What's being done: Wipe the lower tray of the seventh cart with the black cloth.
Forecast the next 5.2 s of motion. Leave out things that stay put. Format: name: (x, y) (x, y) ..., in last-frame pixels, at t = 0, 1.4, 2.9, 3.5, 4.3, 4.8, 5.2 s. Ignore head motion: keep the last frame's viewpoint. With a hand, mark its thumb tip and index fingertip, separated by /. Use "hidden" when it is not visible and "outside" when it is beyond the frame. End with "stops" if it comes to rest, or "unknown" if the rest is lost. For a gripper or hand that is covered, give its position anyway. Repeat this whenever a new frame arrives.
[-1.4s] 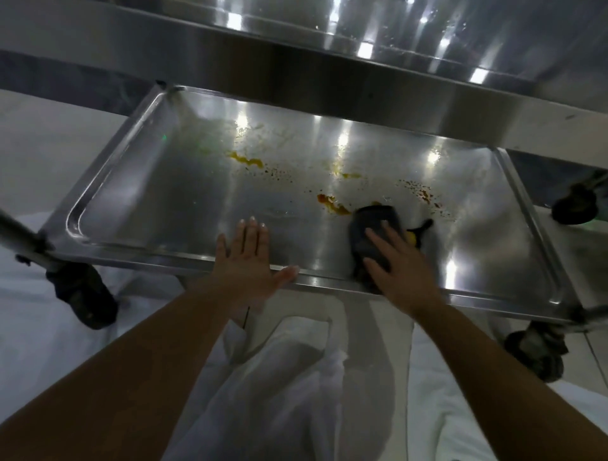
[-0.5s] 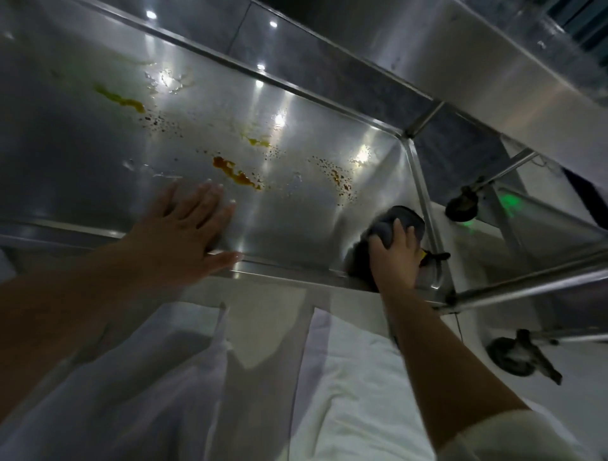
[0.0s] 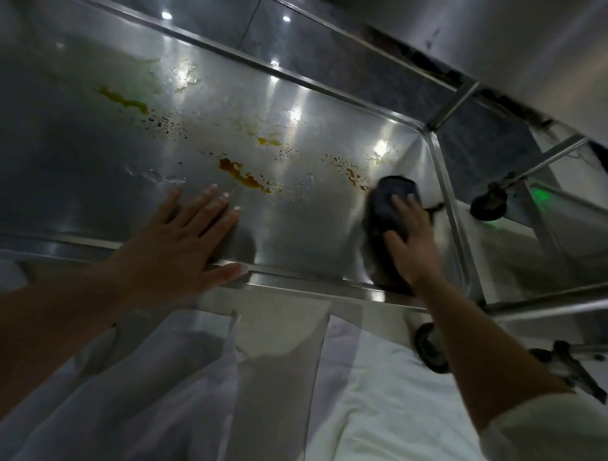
black cloth: (393, 223) (298, 213) (239, 187) (198, 187) (177, 130) (248, 107) (88, 117)
left hand: (244, 260)/(227, 211) (129, 208)/(77, 142) (102, 209)/(72, 149) (46, 177)/(21, 134) outside outside outside
right hand: (387, 232)/(398, 197) (296, 216)/(326, 182) (240, 204)/(231, 163) (196, 207)/(200, 168) (163, 142)/(180, 107) (216, 96)/(247, 86) (90, 144)/(82, 97)

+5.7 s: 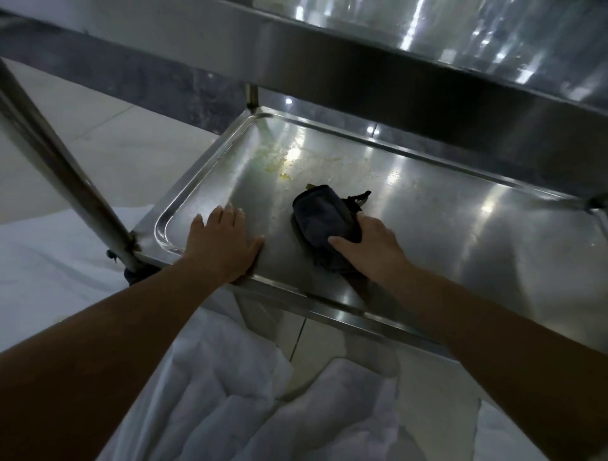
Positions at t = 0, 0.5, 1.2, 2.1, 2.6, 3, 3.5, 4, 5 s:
black cloth: (325, 224) (333, 225) (298, 237) (423, 222) (374, 231) (356, 241) (575, 311) (506, 252) (387, 198)
left hand: (260, 234)/(237, 208) (322, 237)/(316, 251) (261, 239)/(239, 214) (318, 254)/(295, 210) (318, 262)/(294, 222) (315, 266)/(293, 224) (365, 265)/(346, 231) (384, 266)/(358, 232) (388, 266)/(359, 230)
right hand: (329, 237)/(352, 220) (355, 242)/(366, 246) (299, 232)/(323, 196) (442, 188)/(445, 192) (381, 219)/(395, 207) (326, 264)/(333, 220) (548, 321)/(567, 288) (482, 253)/(489, 233) (374, 214)/(370, 185)

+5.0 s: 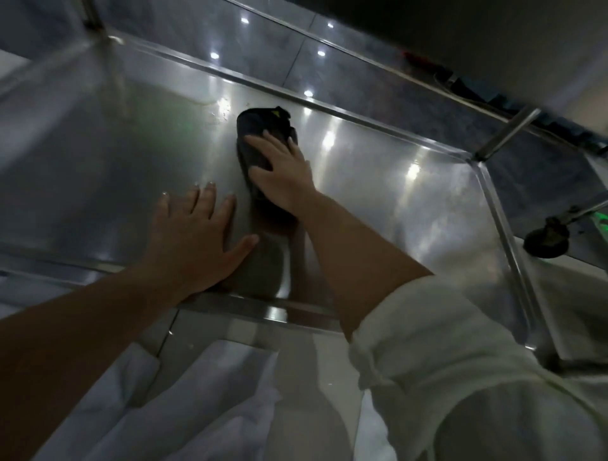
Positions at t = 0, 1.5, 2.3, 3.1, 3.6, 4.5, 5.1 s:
black cloth: (267, 152) (284, 129) (169, 99) (380, 228) (404, 271) (393, 268) (390, 396)
left hand: (254, 233)/(229, 191) (89, 204)/(85, 163) (62, 197)/(24, 167) (129, 218)/(130, 189) (272, 270)/(246, 222) (285, 275)/(262, 224) (318, 443)/(308, 317)
right hand: (251, 172)/(247, 136) (264, 121)/(273, 107) (145, 101)/(147, 75) (354, 229)/(376, 209) (397, 305)/(399, 263) (391, 312)/(388, 266) (415, 434)/(387, 346)

